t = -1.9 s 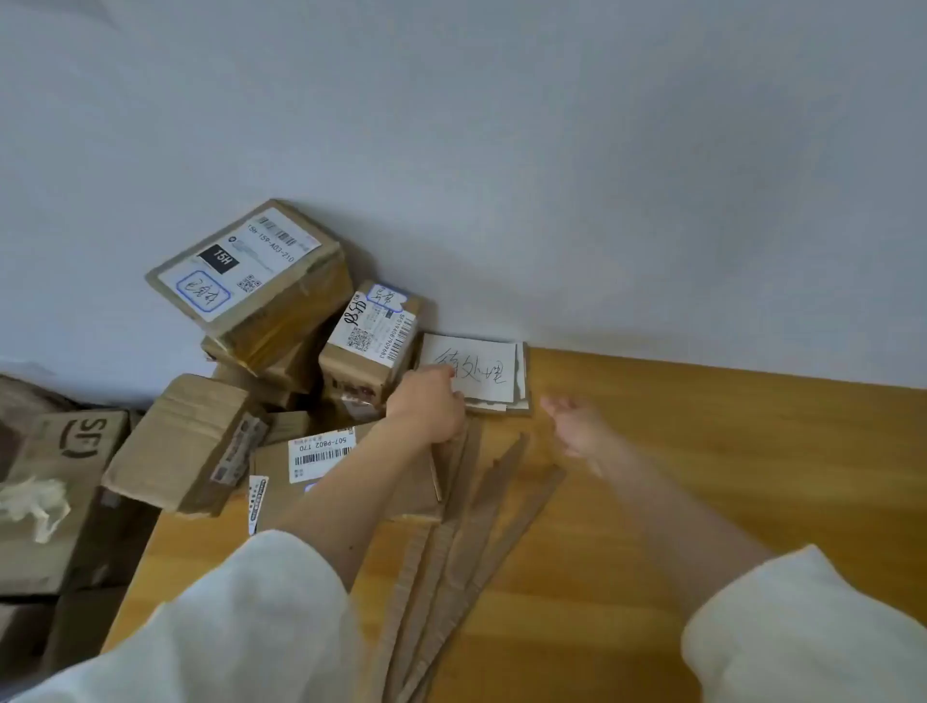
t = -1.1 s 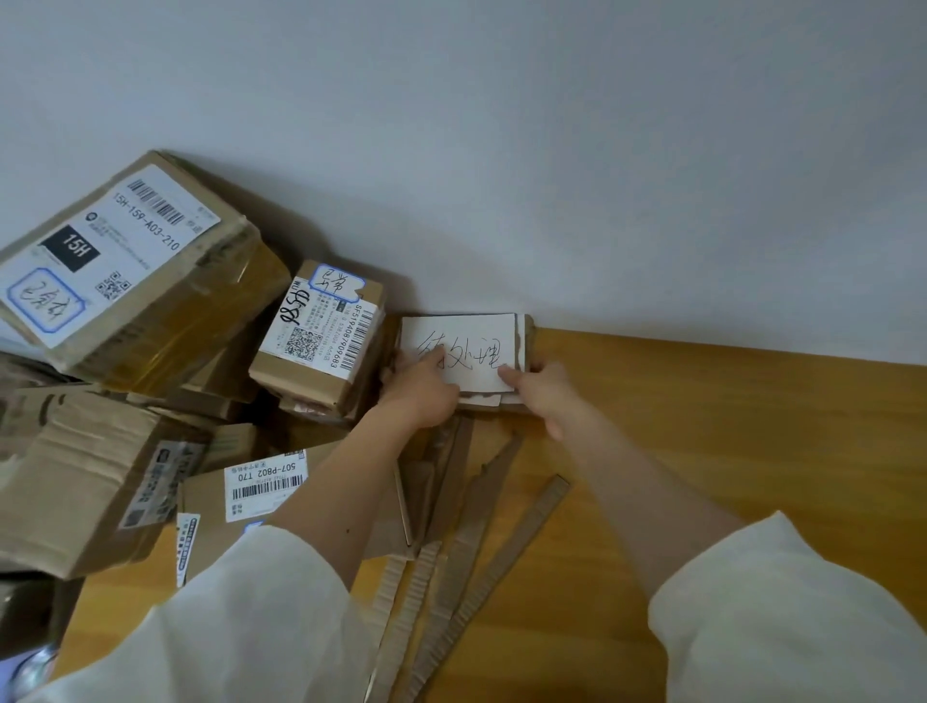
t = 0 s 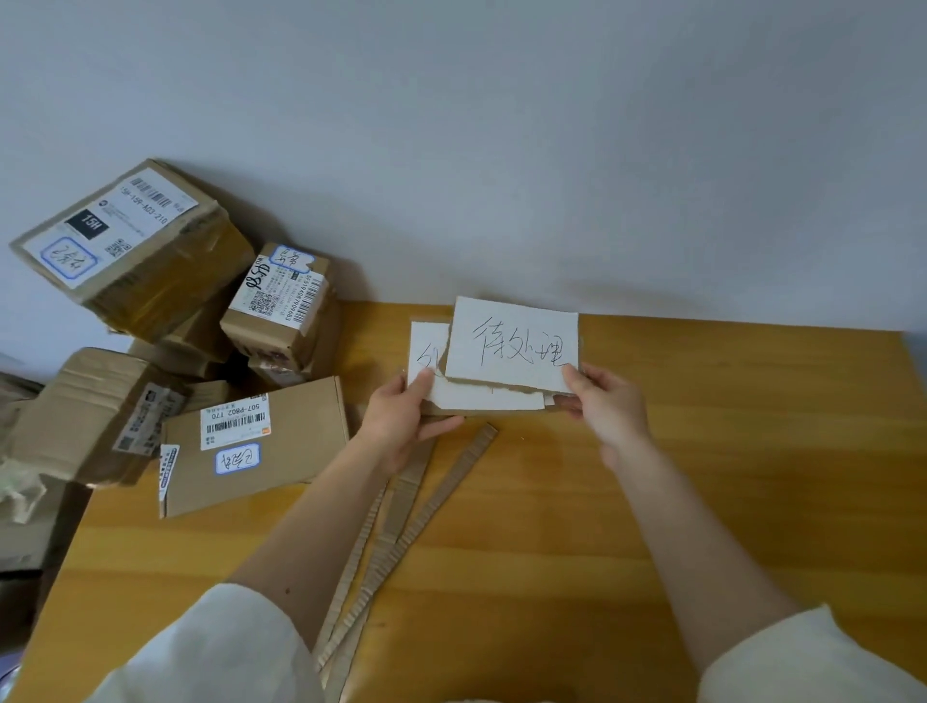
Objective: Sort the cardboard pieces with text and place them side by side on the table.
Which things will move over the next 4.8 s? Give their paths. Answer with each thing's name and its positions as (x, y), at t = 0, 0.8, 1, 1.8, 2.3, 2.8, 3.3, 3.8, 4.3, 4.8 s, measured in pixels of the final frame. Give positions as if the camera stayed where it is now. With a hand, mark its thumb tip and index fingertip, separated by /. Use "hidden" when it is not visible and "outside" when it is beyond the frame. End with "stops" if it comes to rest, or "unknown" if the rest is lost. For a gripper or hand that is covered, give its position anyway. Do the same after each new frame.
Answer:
cardboard sign reading 待处理: (514, 345) (477, 337) (454, 338) (431, 335) stops
cardboard sign reading 处理中: (442, 374) (351, 274) (353, 277) (366, 306) (448, 337) (533, 364) (614, 375) (629, 352) (594, 345) (591, 345)
cardboard sign reading 已完成: hidden hidden hidden hidden hidden (446, 363) (492, 390) (478, 371) (488, 352) (499, 353)
left hand: (431, 373)/(432, 377) (297, 294)/(302, 291) (300, 296)/(303, 293) (318, 321)/(320, 317) (400, 349)/(392, 351) (446, 372)/(453, 371) (452, 404)/(459, 409) (433, 390)/(429, 392) (442, 366)/(441, 369) (452, 364)/(460, 369)
right hand: (565, 368)/(567, 364) (516, 345)/(523, 344) (490, 352)/(495, 343) (493, 329)/(497, 329) (486, 347)/(505, 333) (575, 375)/(586, 361) (654, 384)/(654, 375) (639, 366)/(665, 350) (603, 356)/(646, 337) (603, 357)/(620, 339)

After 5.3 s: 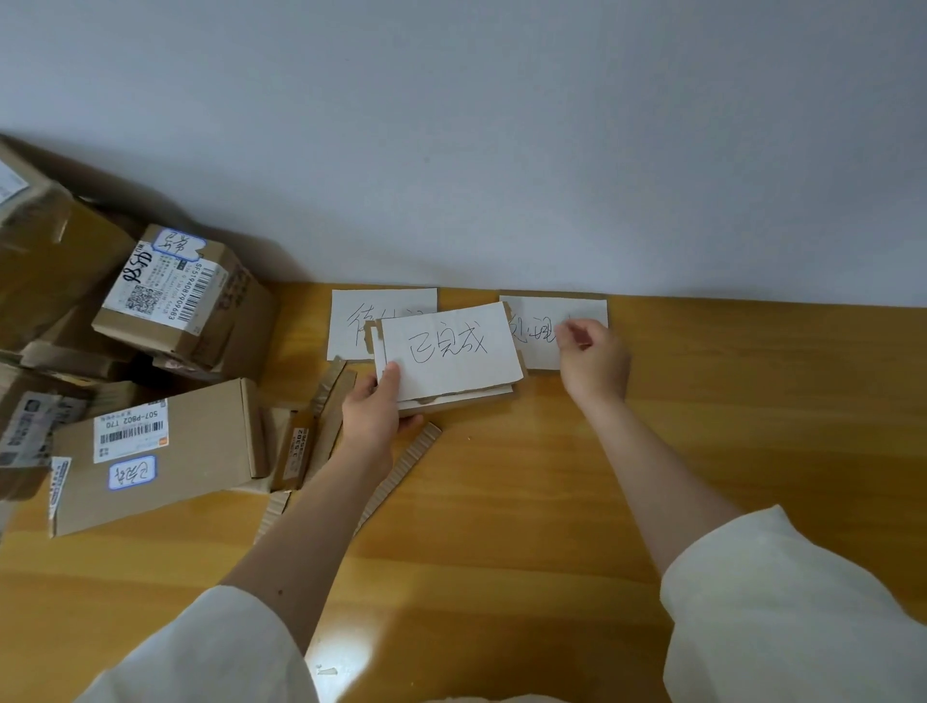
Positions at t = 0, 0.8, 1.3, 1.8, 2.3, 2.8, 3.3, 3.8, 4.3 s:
cardboard sign reading 已完成: (450, 351) (551, 379) (685, 367) (744, 355) (730, 355) (714, 332) (722, 332) stops
cardboard sign reading 异常件: hidden (469, 377) (574, 388) (597, 376) (605, 369) (602, 368) (623, 351) (742, 352) outside
left hand: (393, 365)/(396, 370) (468, 386)/(479, 395) (516, 382)/(523, 392) (540, 371)/(542, 378) (550, 366)/(551, 371) (549, 364)/(552, 372) (580, 367)/(567, 361) (676, 368)/(673, 363) (730, 380)/(712, 354)
right hand: (561, 323)/(562, 328) (593, 410)/(607, 398) (733, 403)/(738, 392) (798, 383)/(803, 373) (723, 380)/(721, 360) (700, 359)/(703, 336) (728, 340)/(738, 334) (767, 385)/(765, 391) outside

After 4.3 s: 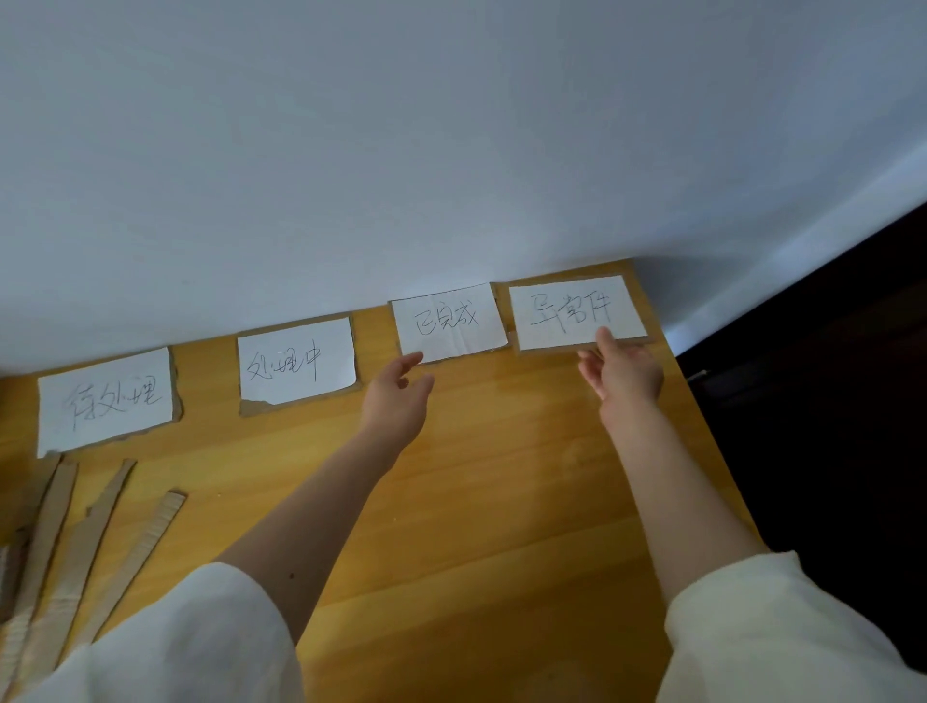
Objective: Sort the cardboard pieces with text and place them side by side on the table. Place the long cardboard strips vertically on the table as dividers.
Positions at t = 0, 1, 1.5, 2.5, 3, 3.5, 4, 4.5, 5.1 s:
narrow cardboard strip: (123, 580) (123, 580) (123, 580) (123, 580) (123, 580) (123, 580) outside outside (166, 634)
wide pointed cardboard strip: (70, 587) (70, 587) (70, 587) (70, 587) (70, 587) (70, 587) (79, 640) (68, 656) (74, 645)
left hand: (426, 367)/(418, 347) (446, 363)/(432, 336) (441, 367)/(428, 340) (149, 412)/(123, 396) (138, 412)/(103, 388) (15, 694)/(13, 653) outside outside (29, 690)/(40, 662)
right hand: (598, 334)/(599, 343) (599, 331)/(626, 319) (558, 331)/(567, 318) (253, 398)/(263, 373) (235, 402)/(251, 378) (112, 594)/(133, 579) (71, 684)/(79, 678) (53, 695)/(73, 686) (120, 605)/(132, 594)

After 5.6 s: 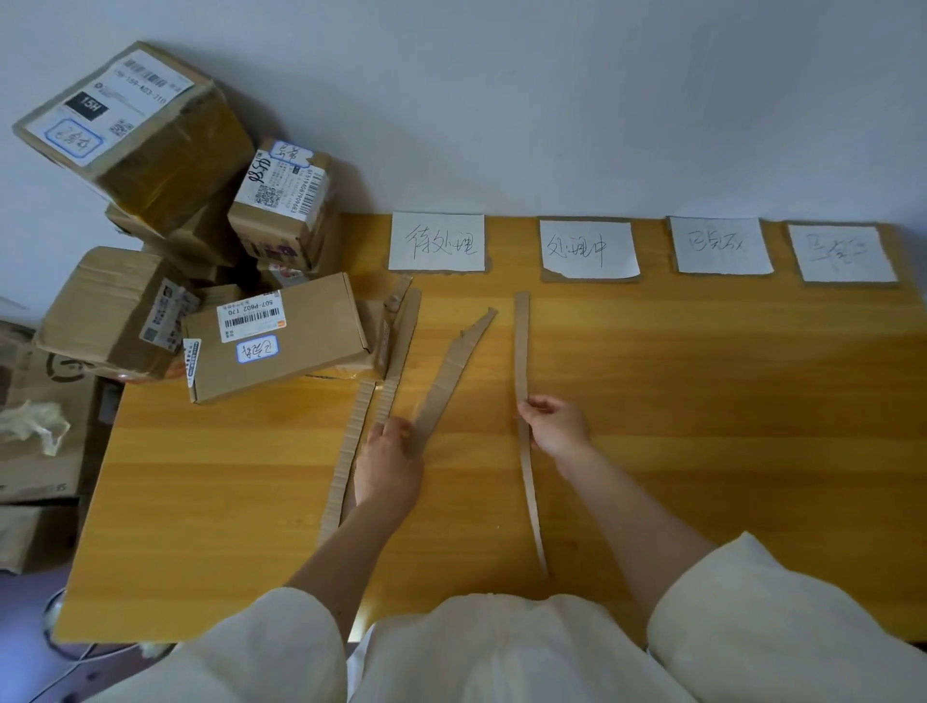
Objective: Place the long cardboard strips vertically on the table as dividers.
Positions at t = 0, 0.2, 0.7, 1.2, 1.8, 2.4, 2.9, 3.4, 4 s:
wide pointed cardboard strip: (414, 442) (417, 441) (426, 442) (432, 444) (575, 362) (681, 416) (678, 437) (678, 422) (681, 428)
narrow cardboard strip: (384, 410) (384, 410) (384, 410) (388, 415) (394, 422) (432, 431) (442, 440) (450, 435) (511, 395)
left hand: (412, 451)/(411, 426) (416, 459)/(412, 429) (434, 451)/(424, 425) (427, 447)/(428, 432) (394, 452)/(386, 424) (434, 446)/(417, 420) (440, 442)/(423, 426) (439, 434)/(429, 430) (502, 368)/(491, 371)
right hand: (519, 403)/(522, 396) (522, 404)/(525, 397) (506, 392)/(511, 392) (430, 426)/(433, 438) (582, 339)/(577, 333) (690, 389)/(681, 382) (678, 404)/(687, 387) (666, 407)/(686, 382) (663, 390)/(690, 381)

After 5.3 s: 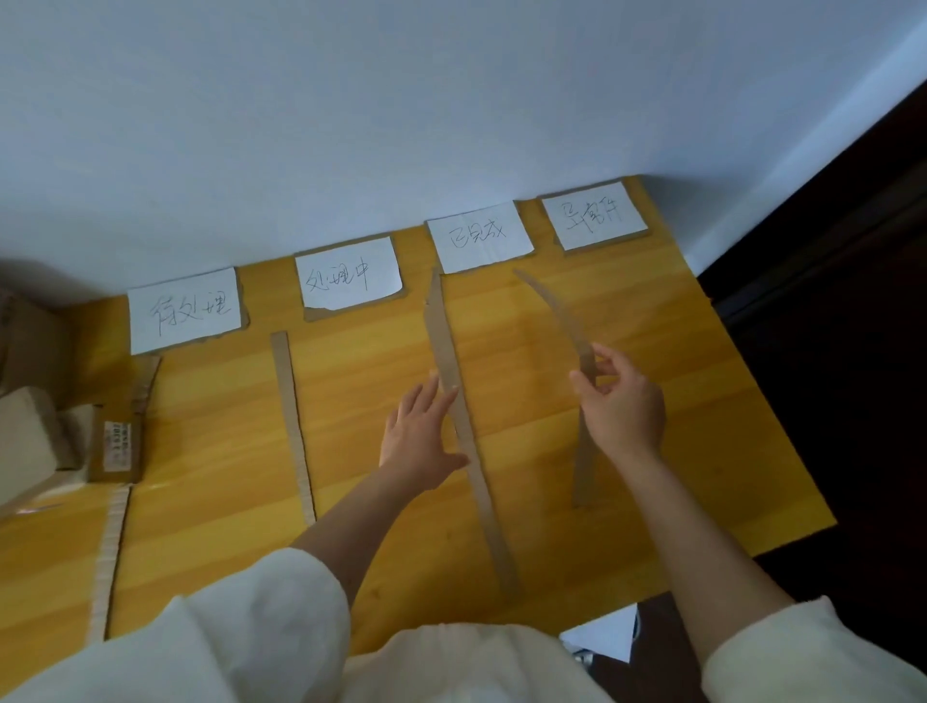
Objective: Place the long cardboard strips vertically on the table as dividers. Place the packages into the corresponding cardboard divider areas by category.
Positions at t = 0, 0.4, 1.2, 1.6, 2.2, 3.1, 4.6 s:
narrow cardboard strip: (587, 380) (614, 390) (611, 391) (610, 385) (589, 371) stops
flat cardboard package with labels: (29, 446) (29, 446) (29, 446) (29, 446) (29, 446) (29, 446) (119, 493)
left hand: (471, 453)/(454, 379) (485, 478)/(465, 389) (494, 483)/(469, 396) (498, 479)/(469, 394) (384, 475)/(379, 456) outside outside
right hand: (576, 365)/(592, 344) (603, 390)/(618, 369) (609, 394)/(618, 373) (611, 387)/(617, 370) (443, 387)/(446, 382) (26, 482)/(60, 437) (101, 492)/(130, 447)

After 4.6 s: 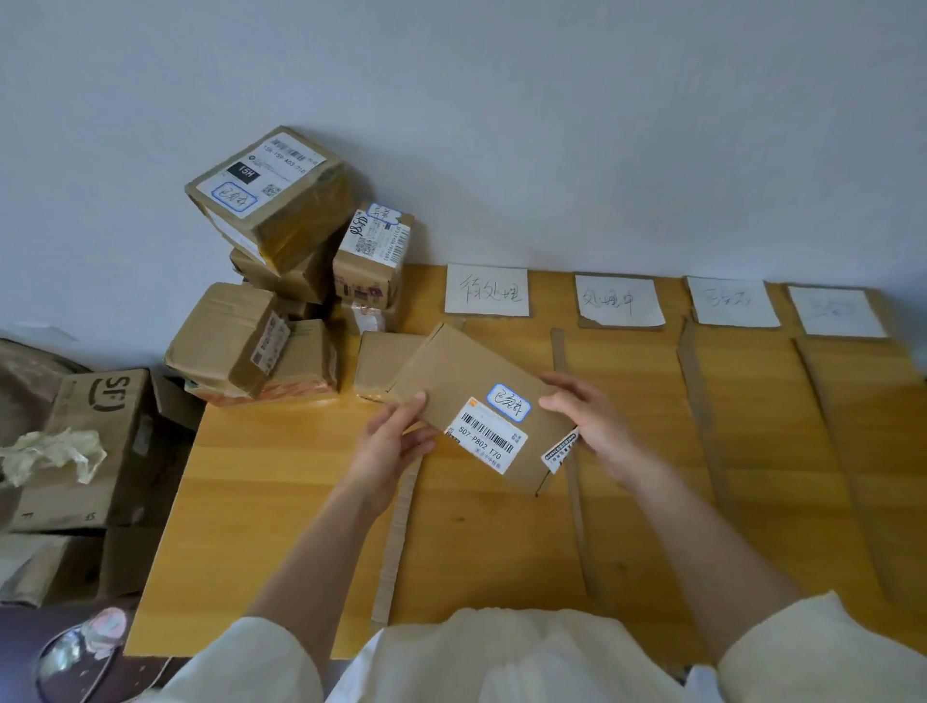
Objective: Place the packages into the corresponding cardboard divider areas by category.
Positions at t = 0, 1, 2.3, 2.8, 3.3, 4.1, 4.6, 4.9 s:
flat cardboard package with labels: (482, 409) (588, 389) (737, 369) (728, 365) (740, 363) stops
small taped brown box with side label: (229, 339) (229, 339) (229, 339) (229, 339) (229, 339) (229, 339) (253, 341) (330, 356)
left hand: (423, 396)/(427, 400) (573, 414)/(558, 411) (620, 430)/(610, 427) (620, 431)/(610, 428) (534, 429)/(523, 423) (248, 375)/(221, 416) (259, 371)/(183, 364) (328, 404)/(257, 380)
right hand: (537, 400)/(534, 376) (625, 413)/(624, 405) (804, 373)/(790, 382) (789, 383)/(779, 391) (630, 366)/(628, 368) (383, 385)/(396, 360) (334, 371)/(351, 358) (304, 342)/(339, 359)

